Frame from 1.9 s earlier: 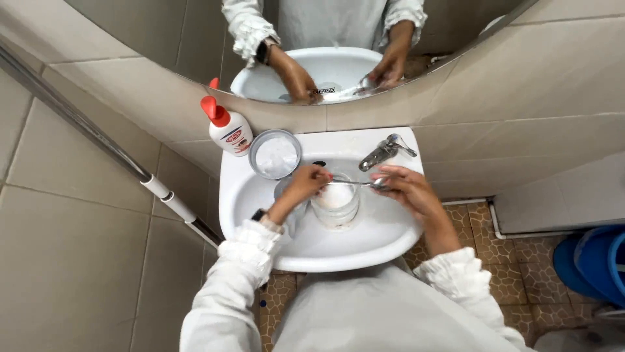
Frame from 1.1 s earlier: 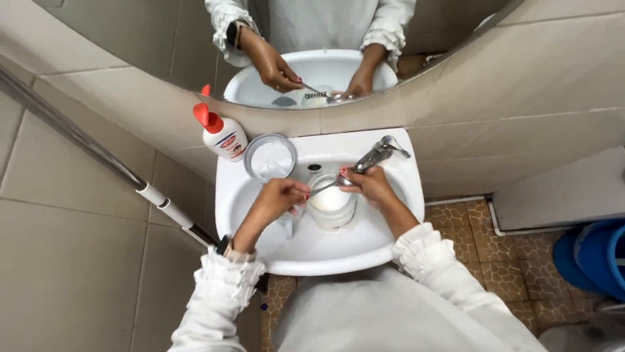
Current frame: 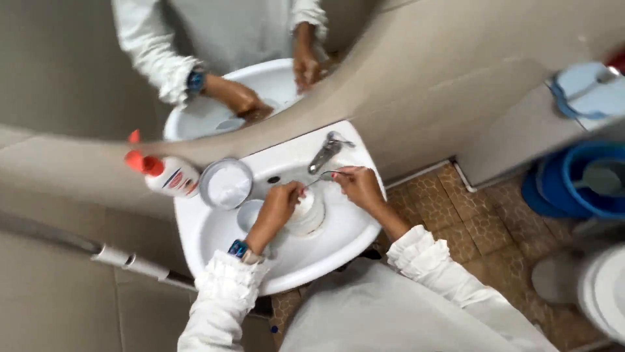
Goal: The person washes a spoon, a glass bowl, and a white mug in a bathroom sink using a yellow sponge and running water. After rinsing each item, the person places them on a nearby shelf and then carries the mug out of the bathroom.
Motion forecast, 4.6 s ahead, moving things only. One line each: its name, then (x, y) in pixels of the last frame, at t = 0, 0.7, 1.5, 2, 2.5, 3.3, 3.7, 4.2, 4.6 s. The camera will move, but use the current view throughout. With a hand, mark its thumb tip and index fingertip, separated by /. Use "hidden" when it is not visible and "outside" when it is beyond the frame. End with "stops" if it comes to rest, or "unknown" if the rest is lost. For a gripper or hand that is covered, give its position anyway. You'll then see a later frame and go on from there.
metal spoon: (318, 180) (489, 112) (618, 108) (617, 83) (617, 83) hidden hidden hidden hidden
clear round lid with grey rim: (227, 184) (227, 184) (227, 184) (227, 184) (227, 184) (227, 174) (297, 191) (308, 183) (297, 181)
left hand: (300, 190)/(305, 186) (383, 179)/(385, 170) (594, 125)/(591, 125) (540, 122)/(540, 123) (573, 65)/(577, 58) (245, 192)/(242, 183) (304, 214)/(306, 213) (290, 188)/(281, 177) (282, 184)/(279, 177)
right hand: (333, 176)/(332, 171) (502, 114)/(492, 111) (601, 117)/(598, 119) (581, 111)/(581, 109) (517, 95)/(511, 91) (313, 159)/(301, 160) (325, 170)/(319, 163) (322, 188)/(331, 162) (320, 182)/(317, 167)

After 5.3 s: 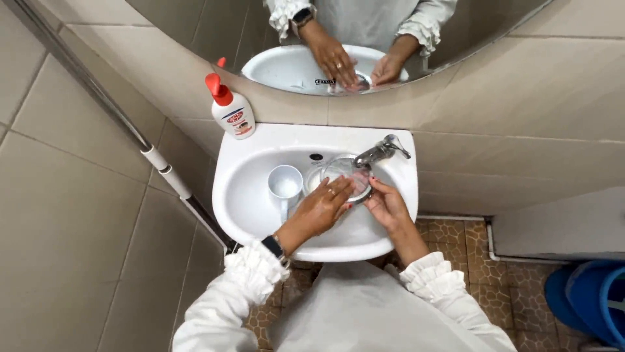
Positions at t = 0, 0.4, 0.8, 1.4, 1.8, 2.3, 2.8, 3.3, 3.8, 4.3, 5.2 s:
clear round lid with grey rim: (347, 180) (356, 180) (349, 176) (347, 196) (350, 176) (352, 181) (352, 173) (341, 166) (332, 149) (329, 156) (360, 175)
left hand: (351, 202)/(351, 184) (347, 178)/(342, 158) (344, 181)/(332, 162) (334, 210)/(347, 205) (358, 187)/(351, 171) (372, 195)/(363, 180) (354, 191)/(354, 180) (330, 166)/(318, 161) (323, 173)/(315, 157) (315, 163)/(306, 157) (369, 194)/(364, 197)
right hand: (370, 178)/(364, 173) (377, 183)/(371, 173) (373, 178)/(369, 169) (359, 176)/(346, 170) (367, 182)/(372, 164) (371, 188)/(375, 170) (366, 184)/(371, 165) (368, 167)/(353, 166) (341, 186)/(350, 172) (347, 181)/(347, 174) (375, 191)/(372, 180)

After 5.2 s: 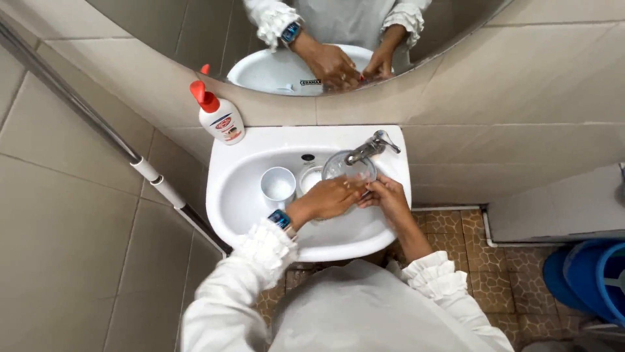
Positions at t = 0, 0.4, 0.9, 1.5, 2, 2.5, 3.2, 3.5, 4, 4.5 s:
clear round lid with grey rim: (349, 174) (347, 175) (348, 184) (443, 154) (444, 132) (350, 171) (343, 185) (323, 184) (355, 184) (327, 168)
left hand: (359, 192)/(355, 195) (363, 197)/(364, 186) (358, 204)/(361, 197) (378, 152)/(378, 150) (363, 141)/(362, 142) (339, 177)/(337, 168) (341, 211)/(341, 184) (320, 175)/(316, 171) (347, 168)/(346, 163) (309, 162)/(308, 148)
right hand: (366, 188)/(363, 178) (364, 189)/(361, 177) (368, 196)/(366, 184) (462, 171)/(475, 151) (445, 156)/(470, 133) (366, 189)/(363, 182) (364, 189)/(359, 183) (357, 170)/(354, 162) (375, 184)/(382, 170) (358, 162)/(349, 157)

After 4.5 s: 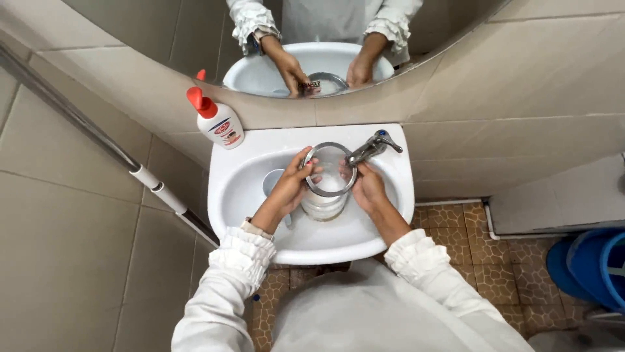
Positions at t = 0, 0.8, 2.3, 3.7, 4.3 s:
clear round lid with grey rim: (329, 169) (362, 191) (377, 190) outside outside
left hand: (310, 164)/(309, 150) (347, 167)/(348, 168) (341, 210)/(346, 206) (534, 188)/(535, 179) (544, 193)/(543, 185)
right hand: (359, 161)/(350, 156) (380, 195)/(380, 183) (386, 200)/(394, 174) outside outside

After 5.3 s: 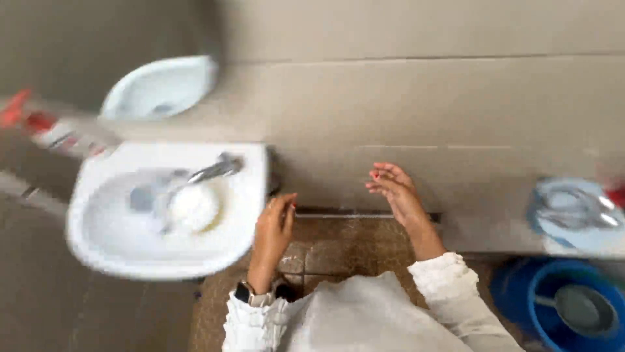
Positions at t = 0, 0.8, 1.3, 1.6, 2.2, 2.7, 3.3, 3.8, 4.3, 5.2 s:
clear glass jar: (194, 207) (190, 210) (186, 223) (175, 221) (149, 214) (148, 209) stops
white mug with black logo: (146, 201) (159, 200) (95, 204) (65, 207) (49, 224) (141, 225) (215, 206) (220, 203) (205, 201) (210, 210)
left hand: (291, 208)/(296, 196) (157, 224)/(159, 230) (62, 218)/(83, 223) (21, 227)/(46, 235) outside/(28, 256) (99, 234)/(113, 246) (193, 195)/(196, 198) (200, 185)/(214, 195) (193, 201)/(180, 198) (179, 196)/(206, 204)
right hand: (375, 179)/(375, 167) (188, 231)/(194, 229) (196, 198)/(199, 208) (185, 193)/(186, 205) (134, 230)/(149, 225) (200, 207)/(187, 192) (189, 189)/(215, 184) (186, 201)/(220, 177) (196, 176)/(200, 171) (215, 184)/(214, 190)

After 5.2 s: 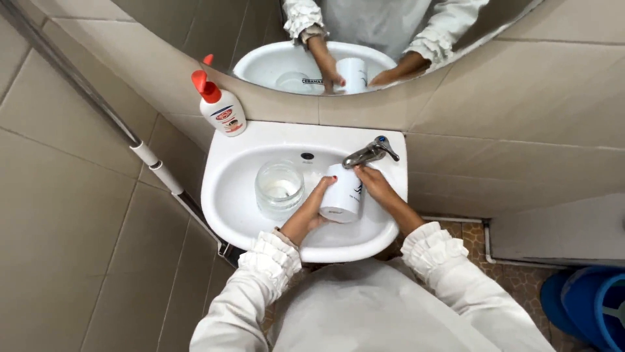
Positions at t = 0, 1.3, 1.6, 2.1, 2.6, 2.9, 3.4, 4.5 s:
white mug with black logo: (342, 193) (342, 179) (343, 178) (340, 184) (339, 183) (337, 201) (302, 194) (337, 183)
left hand: (340, 173)/(340, 186) (352, 200)/(331, 161) (355, 200)/(332, 160) (351, 208)/(332, 164) (342, 210)/(330, 163) (299, 203)/(305, 179) (261, 194)/(260, 177) (327, 176)/(328, 168)
right hand: (354, 166)/(347, 172) (373, 177)/(397, 167) (393, 162)/(393, 152) (347, 209)/(351, 165) (339, 211)/(345, 168) (332, 212)/(329, 187) (295, 170)/(288, 187) (334, 209)/(344, 168)

